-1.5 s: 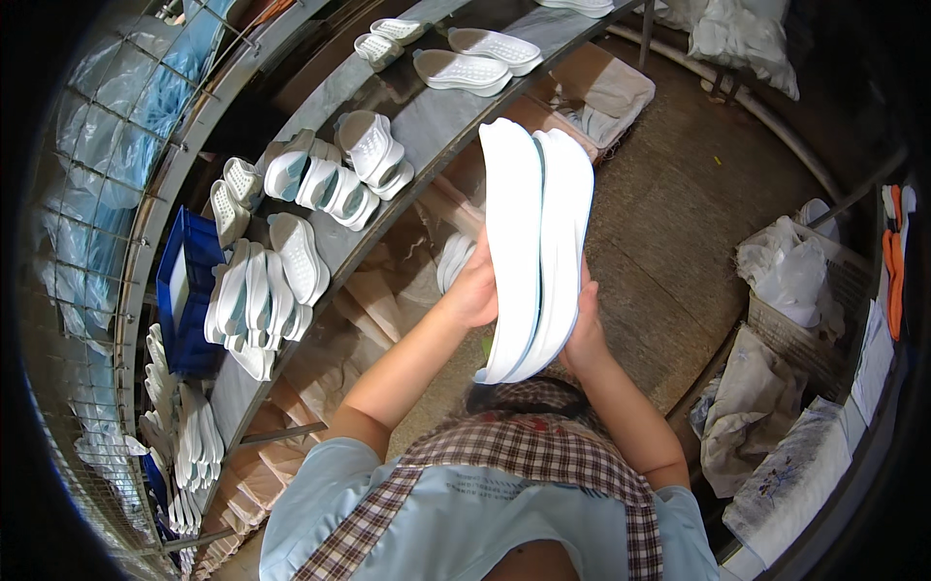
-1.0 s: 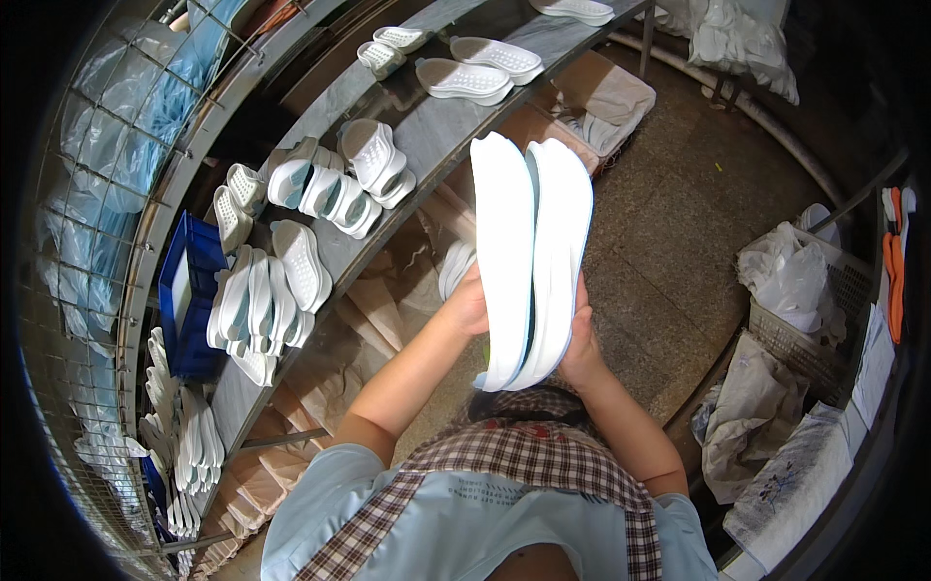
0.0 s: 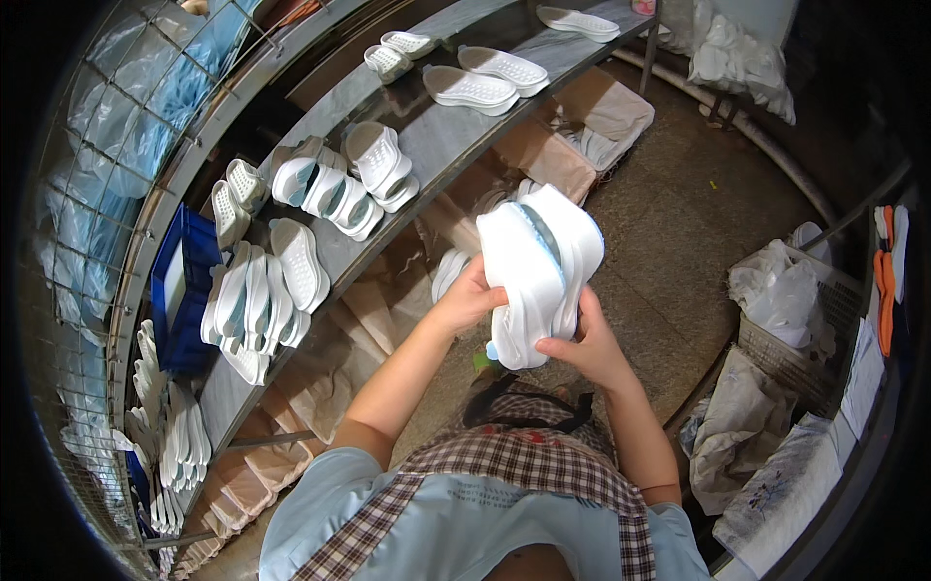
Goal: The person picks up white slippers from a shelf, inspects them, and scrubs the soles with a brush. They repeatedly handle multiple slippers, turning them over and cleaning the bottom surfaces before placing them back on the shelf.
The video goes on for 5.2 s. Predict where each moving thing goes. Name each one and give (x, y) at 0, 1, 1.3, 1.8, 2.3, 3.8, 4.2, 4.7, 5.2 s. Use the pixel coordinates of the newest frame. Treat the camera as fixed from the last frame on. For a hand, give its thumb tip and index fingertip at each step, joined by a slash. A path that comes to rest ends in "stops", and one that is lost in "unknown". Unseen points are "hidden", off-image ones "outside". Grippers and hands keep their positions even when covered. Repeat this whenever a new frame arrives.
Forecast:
white and blue shoe sole: (516, 283) (498, 263) (501, 260) (460, 254) (461, 253) (408, 277) (407, 287) (434, 287) (391, 274)
white and blue shoe sole: (570, 254) (537, 259) (540, 259) (600, 255) (590, 262) (455, 289) (474, 284) (573, 286) (468, 305)
left hand: (511, 291)/(518, 246) (512, 269)/(513, 244) (511, 276)/(505, 242) (445, 261)/(506, 265) (443, 263)/(504, 275) (487, 273)/(521, 286) (490, 258)/(516, 286) (505, 259)/(521, 299) (485, 275)/(516, 302)
right hand: (540, 345)/(557, 278) (577, 301)/(567, 295) (570, 325)/(569, 297) (637, 297)/(598, 261) (631, 311)/(594, 267) (473, 414)/(477, 354) (490, 393)/(513, 335) (541, 390)/(593, 324) (492, 397)/(498, 359)

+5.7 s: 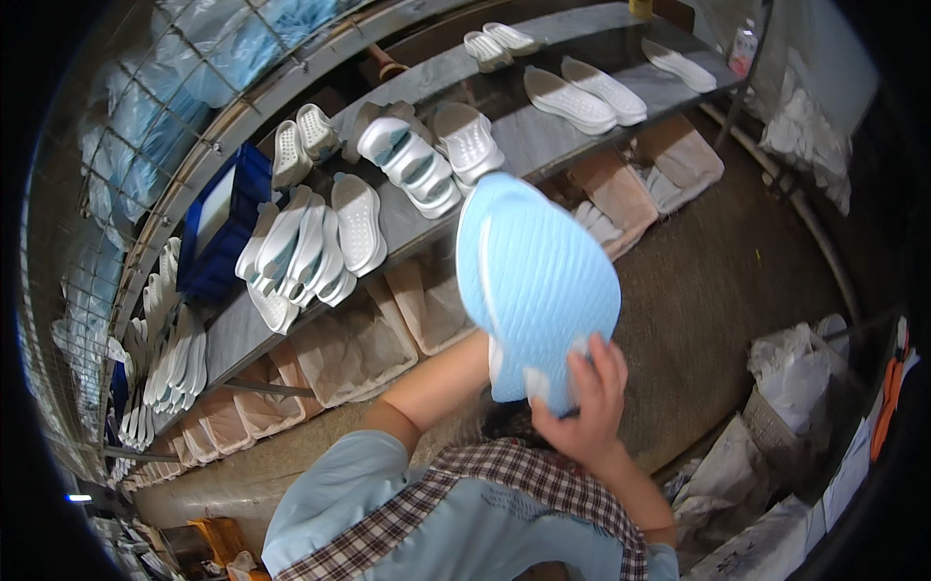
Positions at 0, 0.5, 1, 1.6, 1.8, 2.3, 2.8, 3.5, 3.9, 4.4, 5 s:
white and blue shoe sole: (479, 269) (525, 287) (526, 287) (516, 247) (513, 250) (575, 294) (587, 268) (533, 128) (527, 119) stops
white and blue shoe sole: (553, 298) (632, 294) (621, 296) (549, 287) (548, 286) (600, 313) (545, 288) (541, 168) (534, 153) stops
white and blue shoe sole: hidden hidden hidden hidden hidden (357, 131) (357, 131) (368, 140) (354, 132) (367, 137) (362, 181)
white and blue shoe sole: (384, 131) (384, 131) (384, 131) (384, 131) (384, 131) (384, 131) (384, 131) (384, 131) (384, 131) (390, 140) (394, 160)
white and blue shoe sole: (407, 155) (407, 155) (407, 155) (407, 155) (407, 155) (407, 155) (407, 155) (407, 155) (407, 155) (412, 158) (434, 144)
left hand: (572, 270)/(603, 296) (539, 262)/(581, 288) (529, 264)/(571, 289) (544, 266)/(575, 274) (538, 264)/(572, 270) (580, 280)/(581, 269) (499, 242)/(463, 214) (345, 133)/(361, 132) (338, 119)/(351, 111) (350, 132)/(377, 136) (393, 172)/(428, 179)
right hand: (544, 395)/(575, 349) (672, 305)/(628, 283) (658, 305)/(618, 287) (597, 296)/(574, 275) (595, 294)/(573, 272) (607, 323)/(594, 293) (606, 262)/(573, 268) (540, 113)/(529, 127) (513, 94)/(515, 94) (412, 139)/(413, 156) (449, 201)/(465, 161)

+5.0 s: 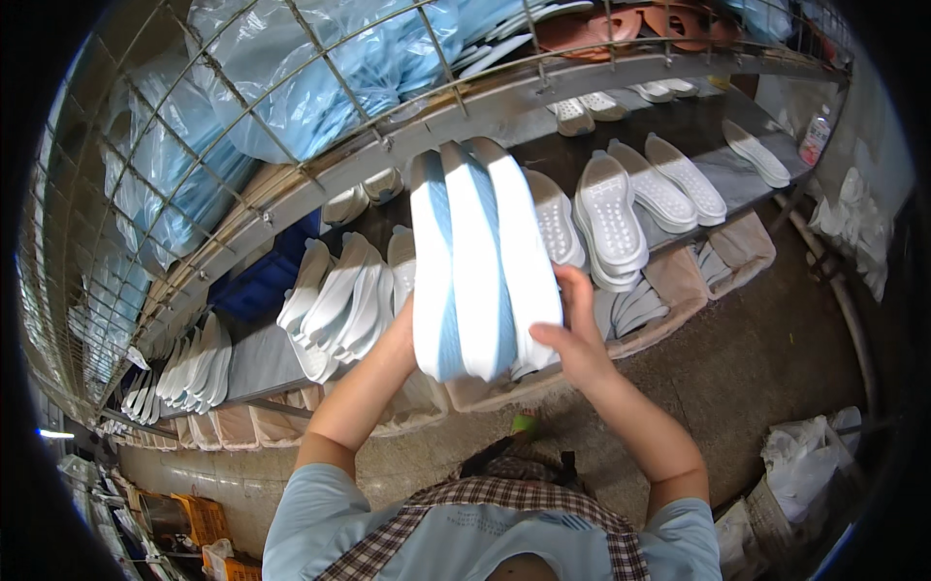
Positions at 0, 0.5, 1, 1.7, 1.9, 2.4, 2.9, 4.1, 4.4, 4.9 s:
white and blue shoe sole: (611, 211) (611, 211) (611, 211) (611, 211) (611, 211) (611, 211) (611, 211) (611, 211) (613, 211) (649, 310)
white and blue shoe sole: (612, 264) (612, 264) (612, 264) (612, 264) (612, 264) (612, 264) (612, 264) (612, 264) (613, 259) (668, 335)
white and blue shoe sole: (432, 264) (538, 357) (556, 429) (579, 385) (607, 393) (554, 395) (575, 370) (651, 444) (664, 451) (646, 447)
white and blue shoe sole: (477, 261) (568, 387) (603, 398) (631, 405) (647, 427) (606, 407) (604, 415) (622, 436) (636, 438) (619, 464)
white and blue shoe sole: (524, 250) (617, 376) (667, 433) (693, 427) (671, 437) (686, 439) (691, 439) hidden hidden hidden
left hand: (468, 261)/(504, 272) (602, 328)/(629, 338) (639, 367)/(664, 377) (631, 365)/(659, 377) (619, 366)/(650, 379) (592, 375)/(640, 396) (621, 378)/(645, 393) (639, 410)/(616, 373) (595, 242)/(582, 262) (592, 356)/(606, 351)
right hand: (532, 323)/(550, 267) (572, 491)/(618, 457) (637, 533)/(685, 477) (667, 519)/(699, 450) (657, 498)/(676, 436) (694, 499)/(675, 442) (701, 495)/(683, 448) (662, 445)/(649, 429) (672, 453)/(653, 445) (671, 447)/(661, 430)

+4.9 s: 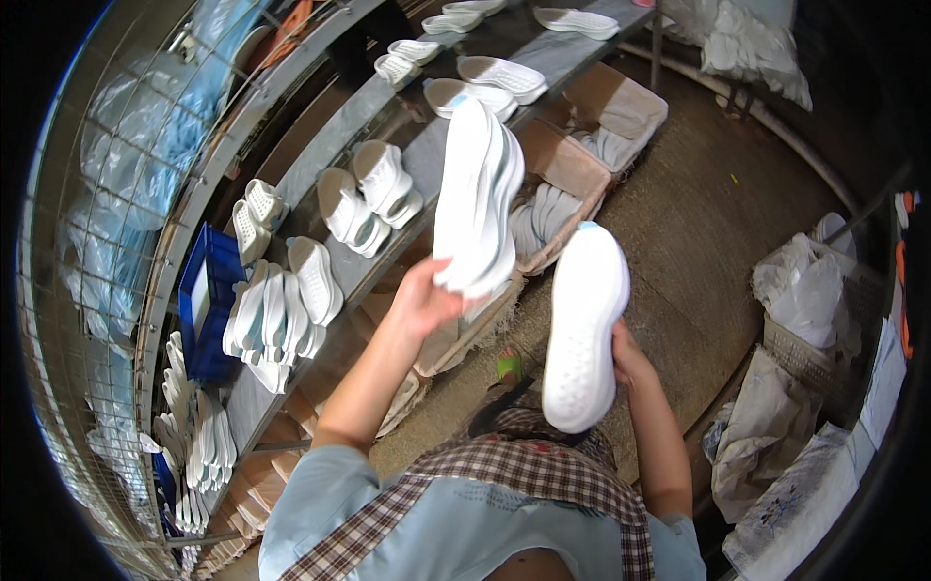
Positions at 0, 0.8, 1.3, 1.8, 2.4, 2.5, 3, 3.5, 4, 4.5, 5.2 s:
white and blue shoe sole: (465, 192) (433, 399) (364, 531) outside outside outside outside outside outside outside outside
white and blue shoe sole: (498, 203) (448, 404) (343, 537) outside outside outside outside outside outside outside outside
white and blue shoe sole: (585, 327) (503, 378) (421, 496) (372, 546) (304, 572) outside outside outside outside outside outside
white and blue shoe sole: (547, 348) (530, 399) (438, 500) (370, 537) (300, 561) (287, 572) outside outside outside outside outside
white and blue shoe sole: hidden (553, 411) (449, 500) (366, 526) (295, 551) (281, 561) (255, 580) outside outside outside outside
left hand: (445, 256)/(471, 250) (383, 341)/(371, 314) (319, 479)/(306, 458) outside/(356, 557) outside outside outside outside outside outside outside
right hand: (603, 315)/(594, 306) (498, 357)/(488, 349) (393, 470)/(403, 476) (351, 550)/(365, 554) (283, 537)/(305, 552) (267, 548)/(286, 563) outside outside outside outside (234, 574)/(236, 574)

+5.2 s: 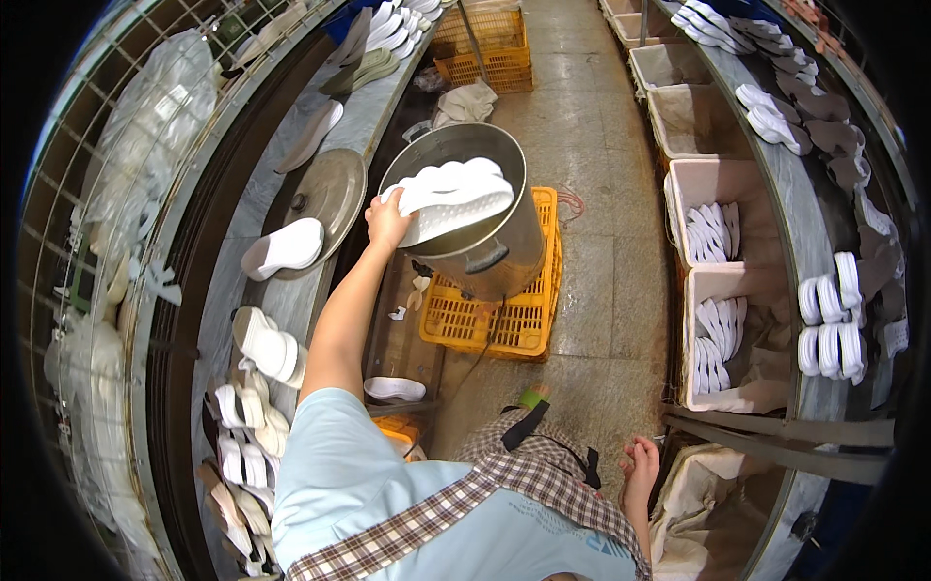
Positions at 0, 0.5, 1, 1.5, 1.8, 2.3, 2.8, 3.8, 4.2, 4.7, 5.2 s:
white and blue shoe sole: (454, 218) (466, 228) (461, 210) (445, 196) (476, 185) (676, 289) outside hidden hidden hidden hidden
white and blue shoe sole: (458, 195) (471, 209) (465, 193) (453, 178) (490, 168) (695, 334) outside hidden hidden hidden hidden
white and blue shoe sole: (463, 179) (461, 187) (466, 172) (459, 161) (504, 148) (694, 362) outside hidden hidden hidden hidden
white and blue shoe sole: (441, 174) (446, 174) (449, 157) (440, 141) (486, 126) (684, 405) outside hidden hidden hidden hidden
white and blue shoe sole: (419, 179) (427, 164) (426, 146) (412, 126) (461, 109) (674, 438) outside hidden hidden hidden hidden
left hand: (413, 215)/(400, 188) (422, 203)/(436, 192) (402, 192)/(410, 166) (379, 178)/(386, 152) (415, 156)/(415, 128) (623, 329)/(631, 303) outside unknown
right hand: (639, 445)/(637, 439) (620, 423)/(620, 418) (603, 426)/(604, 421) (598, 422)/(599, 418) (591, 436)/(594, 429) (568, 552)/(576, 549) outside outside outside outside outside

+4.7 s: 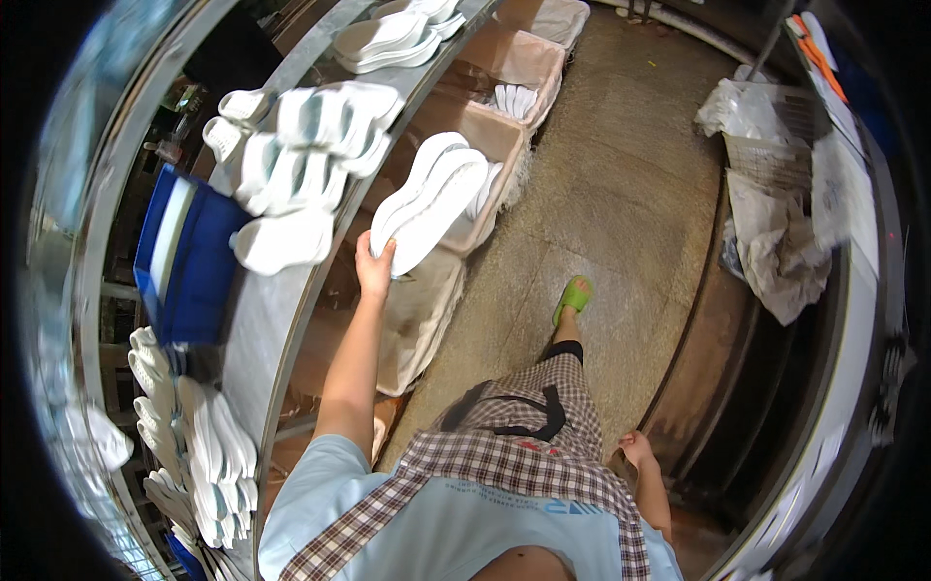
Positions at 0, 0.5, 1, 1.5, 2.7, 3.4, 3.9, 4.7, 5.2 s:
white and blue shoe sole: (429, 211) (414, 209) (411, 227) (414, 205) (418, 207) (437, 226) stops
white and blue shoe sole: (415, 182) (418, 195) hidden hidden hidden (428, 222) stops
white and blue shoe sole: (421, 268) (429, 183) hidden hidden hidden hidden (423, 206) stops
white and blue shoe sole: hidden hidden (448, 142) (448, 142) (448, 142) (448, 142) (415, 176) (430, 157) (430, 165)
left hand: (392, 243)/(376, 232) (383, 189)/(381, 175) (408, 196)/(402, 189) (405, 172)/(400, 171) (417, 193)/(398, 170) (443, 210)/(419, 198) (400, 218)/(394, 228) (408, 202)/(394, 202) (406, 212)/(392, 205)
right hand: (625, 439)/(625, 438) (655, 303)/(654, 301) (616, 320)/(616, 323) (616, 314)/(617, 319) (609, 307)/(610, 310) (591, 298)/(591, 302) (603, 300)/(604, 304) (601, 301)/(601, 304) (590, 295)/(589, 300)

